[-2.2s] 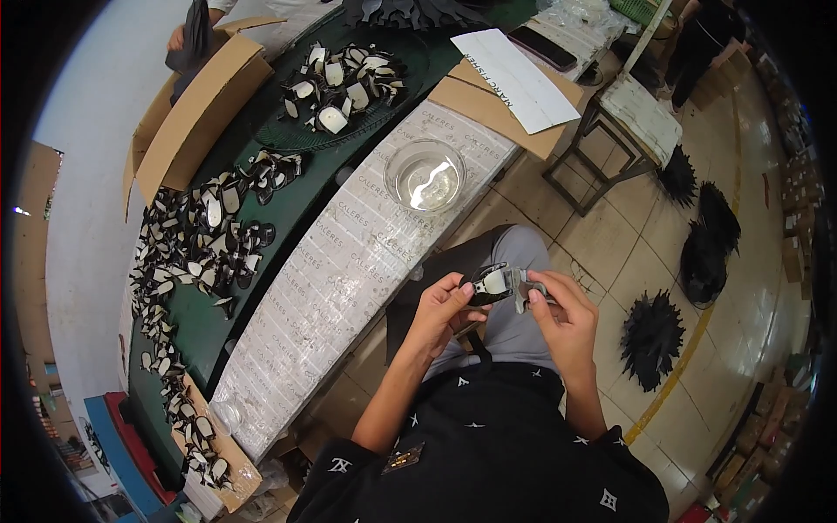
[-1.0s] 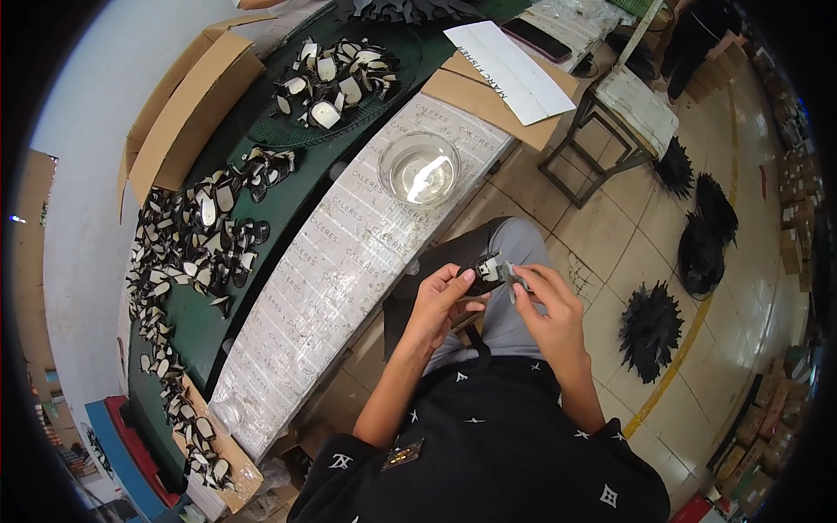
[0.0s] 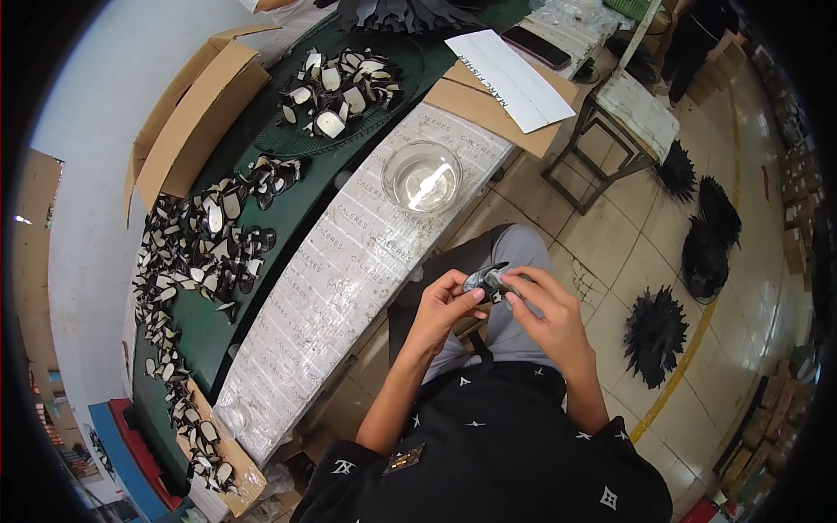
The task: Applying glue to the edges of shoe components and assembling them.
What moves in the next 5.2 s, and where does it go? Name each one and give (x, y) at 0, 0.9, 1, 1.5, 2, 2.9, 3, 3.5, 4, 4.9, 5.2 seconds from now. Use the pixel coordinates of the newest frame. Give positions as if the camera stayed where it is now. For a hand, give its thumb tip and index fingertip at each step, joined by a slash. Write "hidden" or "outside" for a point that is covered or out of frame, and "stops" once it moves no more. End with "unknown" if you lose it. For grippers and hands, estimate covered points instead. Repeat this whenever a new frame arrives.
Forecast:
small grey rubber pad: (510, 289) (548, 273) (547, 275) (563, 278) (554, 278) (544, 279) (537, 295) (548, 281) (550, 300) (519, 297) (509, 289)
black and white shoe heel: (484, 284) (489, 290) (491, 290) (457, 319) (469, 337) hidden hidden hidden hidden hidden hidden
left hand: (479, 292)/(476, 290) (471, 289)/(476, 293) (471, 291)/(476, 293) (469, 313)/(471, 301) (443, 334)/(460, 324) outside/(570, 452) outside/(581, 482) outside outside (305, 402)/(281, 382) (288, 314)/(264, 298)
right hand: (515, 299)/(511, 279) (560, 276)/(557, 262) (565, 275)/(559, 261) (581, 274)/(570, 264) (576, 271)/(567, 263) (566, 272)/(557, 263) (562, 283)/(554, 275) (570, 279)/(562, 270) (570, 294)/(562, 284) (539, 289)/(529, 279) (527, 282)/(518, 273)

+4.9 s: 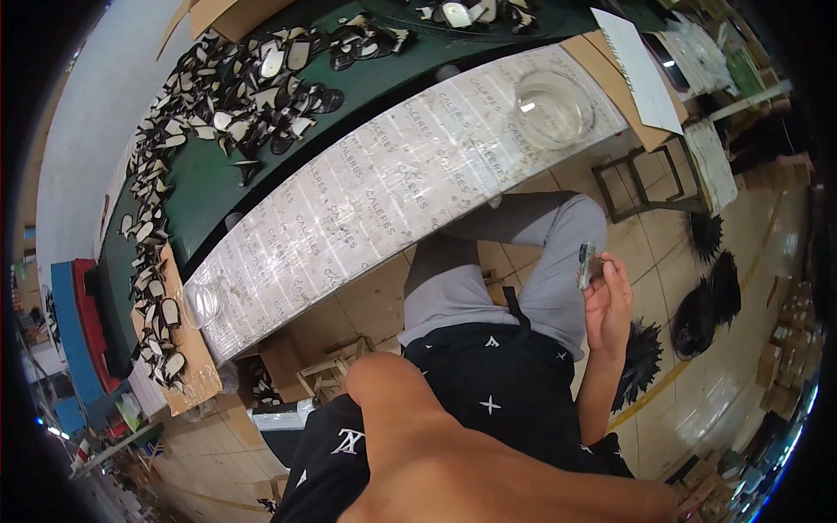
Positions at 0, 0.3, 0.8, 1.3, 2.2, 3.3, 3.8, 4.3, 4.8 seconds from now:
small grey rubber pad: (588, 265) (581, 254) (602, 253) (576, 264) (602, 260) (527, 197) (540, 201) (556, 207) (577, 214)
black and white shoe heel: hidden hidden hidden hidden (288, 73) (434, 239) (434, 231) (411, 232) (468, 232)
left hand: (488, 303)/(476, 250) (401, 166)/(383, 126) (246, 74)/(220, 73) (239, 83)/(232, 86) (253, 87)/(273, 81) (421, 250)/(433, 236) (427, 243)/(436, 228) (402, 248)/(411, 226) (450, 250)/(456, 226)
right hand: (612, 266)/(604, 253) (603, 255)/(595, 243) (622, 255)/(618, 241) (595, 264)/(592, 255) (612, 269)/(611, 256) (551, 193)/(540, 175) (568, 196)/(548, 184) (570, 197)/(551, 189) (597, 232)/(584, 205)

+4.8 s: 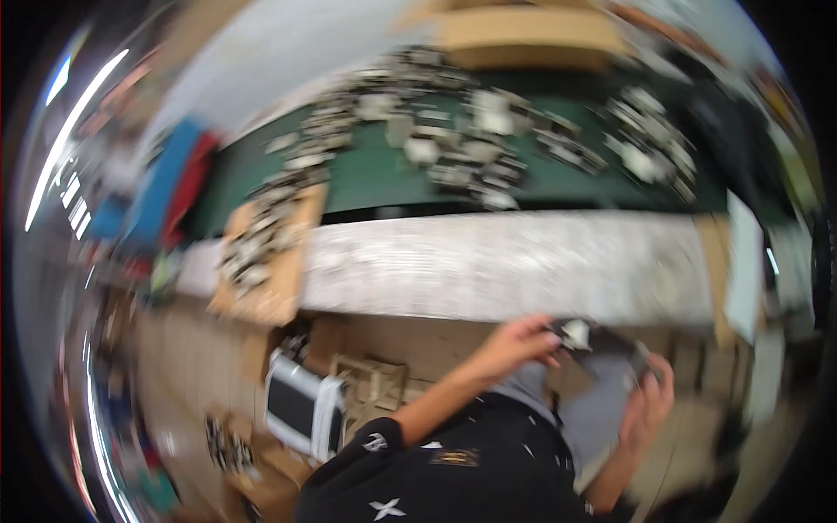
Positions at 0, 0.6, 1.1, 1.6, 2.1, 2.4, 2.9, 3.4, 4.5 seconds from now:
small grey rubber pad: (646, 362) (640, 382) (632, 386) (643, 388) (645, 378) (652, 381) (647, 397) (634, 390) (654, 395)
black and white shoe heel: (573, 335) (619, 360) (620, 359) (619, 363) (619, 370) (621, 370) (623, 366) hidden (621, 370)
left hand: (556, 339)/(567, 327) (608, 365)/(618, 355) (611, 363)/(619, 356) (609, 367)/(618, 359) (611, 375)/(618, 366) (611, 376)/(617, 367) (611, 364)/(618, 360) unknown
right hand: (652, 381)/(654, 359) (631, 399)/(645, 386) (632, 400)/(644, 383) (643, 404)/(655, 387) (636, 400)/(648, 384) (642, 401)/(657, 387) (646, 407)/(659, 393) (632, 401)/(644, 385) (648, 407)/(663, 395)

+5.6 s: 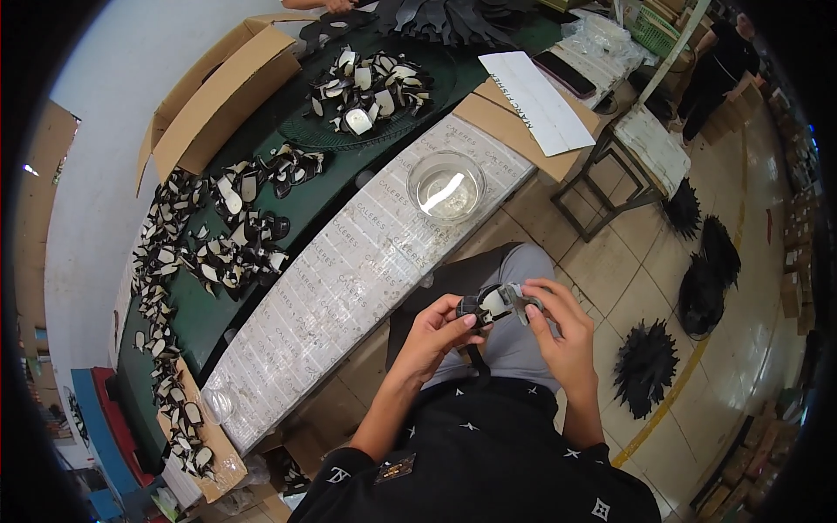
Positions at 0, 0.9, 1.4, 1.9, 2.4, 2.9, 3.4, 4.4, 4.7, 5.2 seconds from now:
small grey rubber pad: (519, 302) (552, 289) (515, 295) (515, 294) (498, 291) (501, 289) (518, 297) (517, 307) (498, 312) (501, 317)
black and white shoe heel: (485, 306) (494, 301) (482, 327) hidden hidden hidden hidden hidden hidden hidden
black and white shoe heel: hidden hidden hidden hidden hidden hidden (257, 228) (465, 301) (471, 304) (475, 305)
left hand: (473, 317)/(475, 308) (476, 315)/(484, 297) (476, 338)/(491, 315) (288, 91)/(288, 83) (257, 213)/(232, 216) (229, 209)/(236, 205) (232, 229)/(244, 218) (457, 311)/(464, 302) (463, 310)/(470, 306) (468, 311)/(477, 308)
right hand: (530, 309)/(528, 289) (571, 288)/(556, 274) (532, 293)/(522, 285) (531, 291)/(522, 283) (513, 289)/(501, 280) (516, 288)/(506, 279) (532, 292)/(522, 286) (534, 312)/(534, 292) (507, 328)/(506, 309) (510, 323)/(509, 302)

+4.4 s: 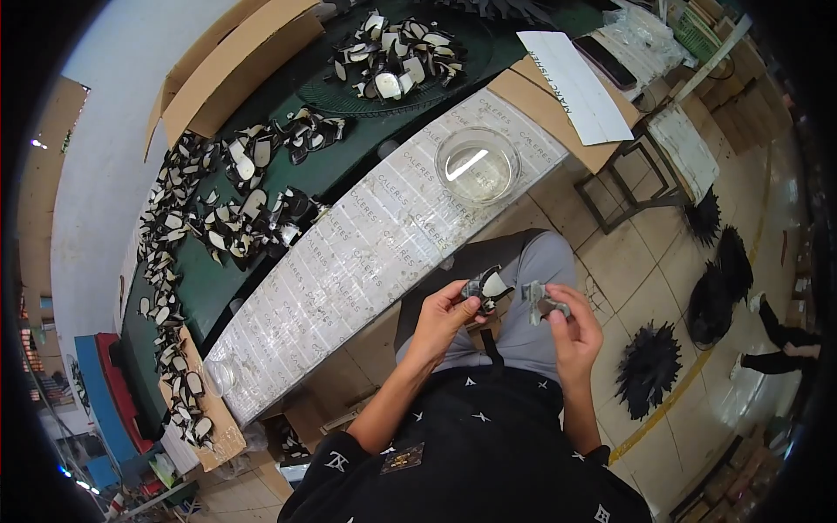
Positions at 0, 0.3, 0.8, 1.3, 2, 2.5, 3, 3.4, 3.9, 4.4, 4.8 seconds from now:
small grey rubber pad: (541, 302) (522, 306) (524, 311) (535, 305) (530, 290) (541, 304) (526, 308) (532, 302) (535, 302) (538, 297) (531, 291)
black and white shoe heel: (487, 288) (493, 293) (497, 294) stops
left hand: (478, 298)/(485, 288) (484, 298)/(491, 294) (489, 300)/(499, 297) (491, 299)/(496, 297) (493, 305)/(495, 303) (484, 298)/(492, 299) (487, 293)/(493, 298) (484, 290)/(492, 297) (482, 288)/(491, 296) (495, 303)/(495, 303) (498, 306)/(497, 305)
right hand: (558, 309)/(560, 289) (529, 323)/(531, 304) (533, 319)/(534, 296) (545, 315)/(544, 295) (536, 311)/(537, 291) (549, 312)/(552, 291) (531, 316)/(534, 295) (538, 315)/(543, 295) (544, 314)/(548, 293) (547, 310)/(547, 290) (537, 313)/(533, 294)

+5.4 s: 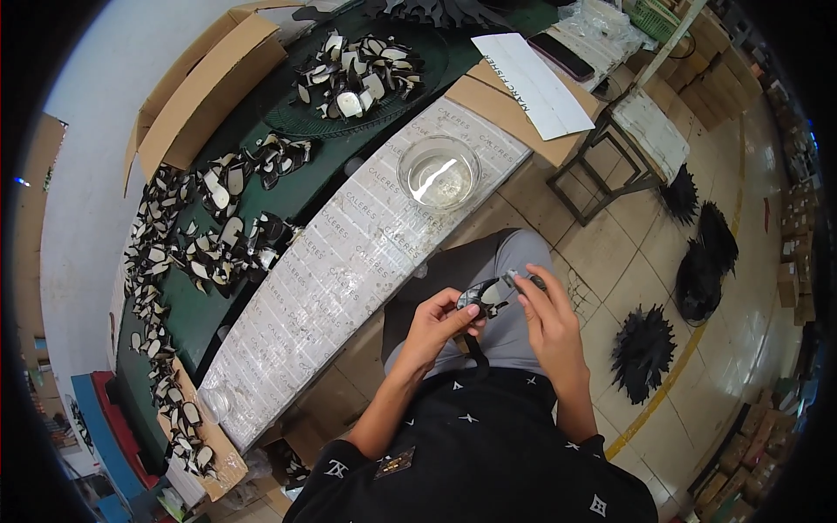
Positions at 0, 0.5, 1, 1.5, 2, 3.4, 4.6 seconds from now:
small grey rubber pad: (521, 280) (508, 306) (502, 307) (569, 272) (504, 285) (615, 217) (555, 224)
black and white shoe heel: (483, 298) (478, 301) (474, 298) (494, 341) (492, 330) (497, 160) hidden
left hand: (474, 307)/(473, 307) (463, 304)/(476, 302) (465, 304)/(476, 299) (471, 340)/(490, 333) (489, 333)/(505, 324) (475, 174)/(486, 146) (298, 96)/(298, 94)
right hand: (526, 299)/(522, 281) (522, 312)/(521, 293) (517, 309)/(510, 292) (579, 275)/(567, 258) (523, 283)/(514, 275) (629, 238)/(644, 203) (565, 237)/(569, 214)

